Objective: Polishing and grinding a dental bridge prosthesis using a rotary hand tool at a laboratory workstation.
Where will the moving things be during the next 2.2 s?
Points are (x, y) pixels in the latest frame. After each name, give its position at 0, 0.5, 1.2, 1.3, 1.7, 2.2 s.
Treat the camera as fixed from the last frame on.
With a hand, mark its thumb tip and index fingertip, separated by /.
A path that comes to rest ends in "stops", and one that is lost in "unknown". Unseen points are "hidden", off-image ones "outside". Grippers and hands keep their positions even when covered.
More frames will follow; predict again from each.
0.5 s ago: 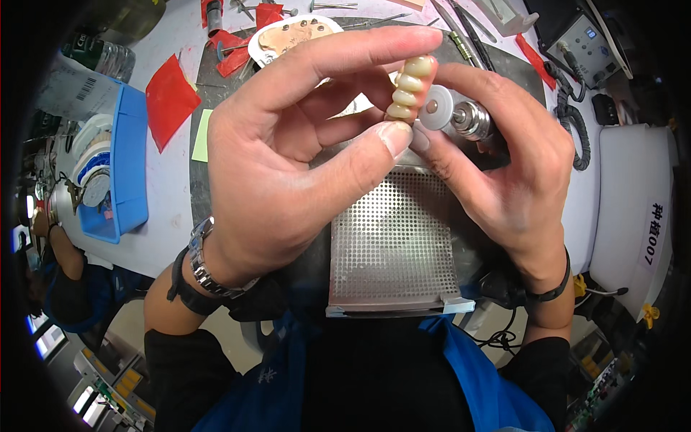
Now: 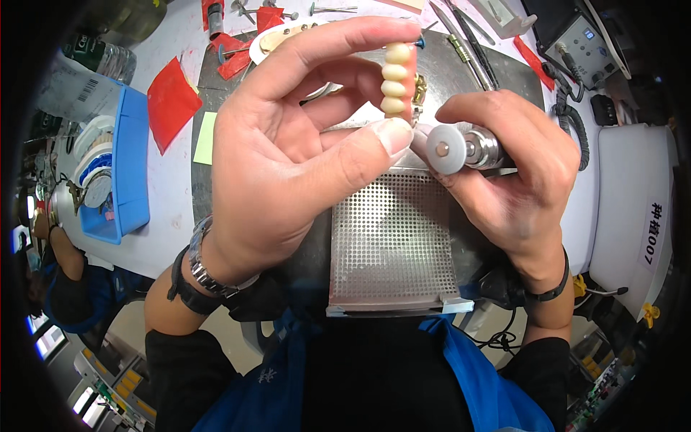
dental bridge prosthesis: (403, 86) (404, 86) (404, 85) (405, 85) (408, 85) (312, 44)
rotary hand tool with polishing wheel: (482, 149) (483, 123) (478, 130) (479, 135) (485, 134) (519, 97)
left hand: (389, 143)/(386, 23) (397, 145)/(349, 12) (397, 146)/(354, 10) (403, 144)/(359, 7) (397, 151)/(369, 18) (260, 46)/outside
right hand: (441, 143)/(454, 108) (426, 131)/(452, 94) (425, 134)/(452, 100) (428, 137)/(457, 103) (425, 137)/(458, 103) (484, 96)/(508, 76)

